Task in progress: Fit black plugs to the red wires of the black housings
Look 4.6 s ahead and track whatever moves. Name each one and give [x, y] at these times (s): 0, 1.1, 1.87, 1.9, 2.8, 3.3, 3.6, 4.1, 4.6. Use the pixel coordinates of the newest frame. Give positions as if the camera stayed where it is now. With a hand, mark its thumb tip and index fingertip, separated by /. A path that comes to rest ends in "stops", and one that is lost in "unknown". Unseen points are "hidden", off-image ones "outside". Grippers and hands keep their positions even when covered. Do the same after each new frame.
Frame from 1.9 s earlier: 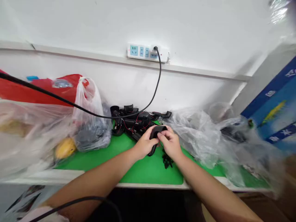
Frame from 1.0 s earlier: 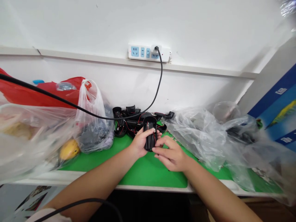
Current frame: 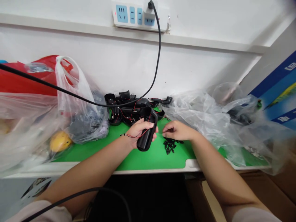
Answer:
small black plug: hidden [166, 125] [159, 126] [159, 126] [160, 127] [159, 126] [156, 122] [156, 123] [157, 126]
left hand: [154, 126]/[155, 125] [157, 126]/[156, 120] [160, 126]/[154, 116] [160, 126]/[154, 116] [159, 126]/[154, 117] [160, 127]/[154, 113] [156, 123]/[151, 112] [154, 122]/[149, 113] [155, 126]/[151, 116]
right hand: [164, 136]/[164, 137] [166, 128]/[167, 126] [162, 129]/[161, 129] [162, 129]/[161, 128] [162, 128]/[163, 125] [160, 127]/[162, 125] [157, 124]/[155, 129] [155, 128]/[149, 129] [156, 132]/[150, 128]

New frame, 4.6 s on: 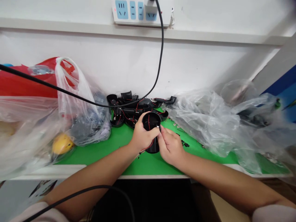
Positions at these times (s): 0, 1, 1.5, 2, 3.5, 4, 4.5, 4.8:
black plastic housing with red wires: [152, 131] [161, 141] [164, 133] [164, 135] hidden hidden hidden hidden
black plastic housing with red wires: [145, 105] [145, 105] [145, 105] [145, 105] [172, 115] [150, 139] [152, 144] [156, 153]
left hand: [158, 128]/[154, 117] [172, 146]/[169, 130] [170, 140]/[169, 129] [170, 147]/[167, 132] unknown
right hand: [159, 136]/[153, 131] [170, 121]/[160, 114] [166, 122]/[163, 117] [177, 112]/[165, 114] [180, 121]/[177, 115] [165, 133]/[160, 130] [166, 136]/[160, 133] [168, 140]/[161, 139]

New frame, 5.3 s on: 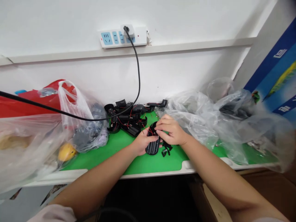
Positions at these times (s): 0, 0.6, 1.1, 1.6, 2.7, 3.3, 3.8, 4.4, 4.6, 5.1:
black plastic housing with red wires: [154, 139] [147, 133] [148, 133] [148, 133] [142, 133] [141, 133] [141, 133] [140, 135] stops
left hand: [161, 138]/[158, 130] [156, 134]/[153, 125] [156, 132]/[154, 124] [155, 131]/[152, 123] [150, 128]/[149, 127] [147, 126]/[147, 126] [146, 126]/[146, 126] [147, 129]/[146, 127] stops
right hand: [158, 132]/[155, 132] [150, 134]/[150, 135] [150, 130]/[151, 133] [149, 129]/[149, 130] [162, 127]/[167, 132] [161, 133]/[164, 135] [156, 127]/[159, 125] [154, 128]/[156, 127] [155, 127]/[156, 126] [157, 128]/[153, 124]

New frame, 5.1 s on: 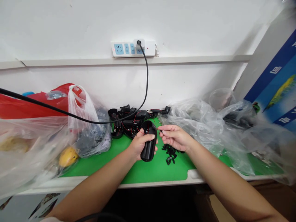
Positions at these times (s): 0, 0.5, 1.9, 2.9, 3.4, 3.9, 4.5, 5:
black plastic housing with red wires: [148, 141] [149, 141] [150, 139] [150, 141] [151, 143] [155, 149] [158, 136] [157, 137]
small black plug: [161, 131] [162, 132] [156, 136] [157, 138] hidden hidden hidden hidden
left hand: [155, 136]/[151, 132] [155, 134]/[150, 131] [157, 135]/[151, 127] [156, 139]/[152, 127] [158, 139]/[154, 132] [162, 151]/[161, 136] [163, 146]/[156, 131] [163, 144]/[157, 133]
right hand: [163, 134]/[159, 130] [163, 134]/[162, 132] [157, 136]/[157, 136] [156, 144]/[153, 143] [161, 133]/[157, 131] [165, 134]/[157, 126] [164, 135]/[162, 119] [163, 137]/[158, 122]

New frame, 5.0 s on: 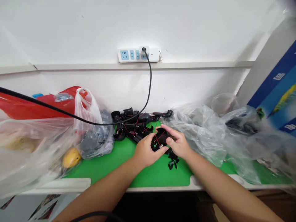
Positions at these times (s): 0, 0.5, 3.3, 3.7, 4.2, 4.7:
black plastic housing with red wires: [160, 140] [166, 157] hidden hidden hidden hidden
black plastic housing with red wires: hidden hidden [141, 126] [141, 130] [142, 115] [142, 117]
left hand: [166, 148]/[159, 136] [168, 167]/[166, 147] unknown
right hand: [165, 140]/[161, 126] [174, 125]/[170, 133] [152, 129]/[147, 127] [153, 136]/[147, 133] [159, 125]/[159, 130] [156, 133]/[157, 132]

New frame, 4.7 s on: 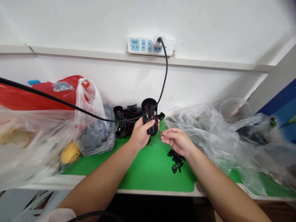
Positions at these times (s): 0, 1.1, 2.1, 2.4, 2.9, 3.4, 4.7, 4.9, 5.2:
black plastic housing with red wires: [150, 116] [147, 120] [155, 131] [155, 132] [154, 133] stops
small black plug: hidden hidden hidden hidden hidden [169, 130] [163, 131] stops
left hand: [156, 121]/[155, 117] [154, 121]/[150, 117] [160, 125]/[157, 124] [161, 127]/[157, 125] [159, 127]/[156, 126] [161, 128]/[158, 126] [163, 132]/[157, 117] stops
right hand: [163, 134]/[164, 133] [165, 132]/[167, 134] [170, 145]/[172, 147] [172, 158]/[168, 154] [164, 148]/[165, 149] [171, 130]/[168, 129] [163, 132]/[163, 140] [162, 135]/[160, 139] [163, 136]/[159, 138]

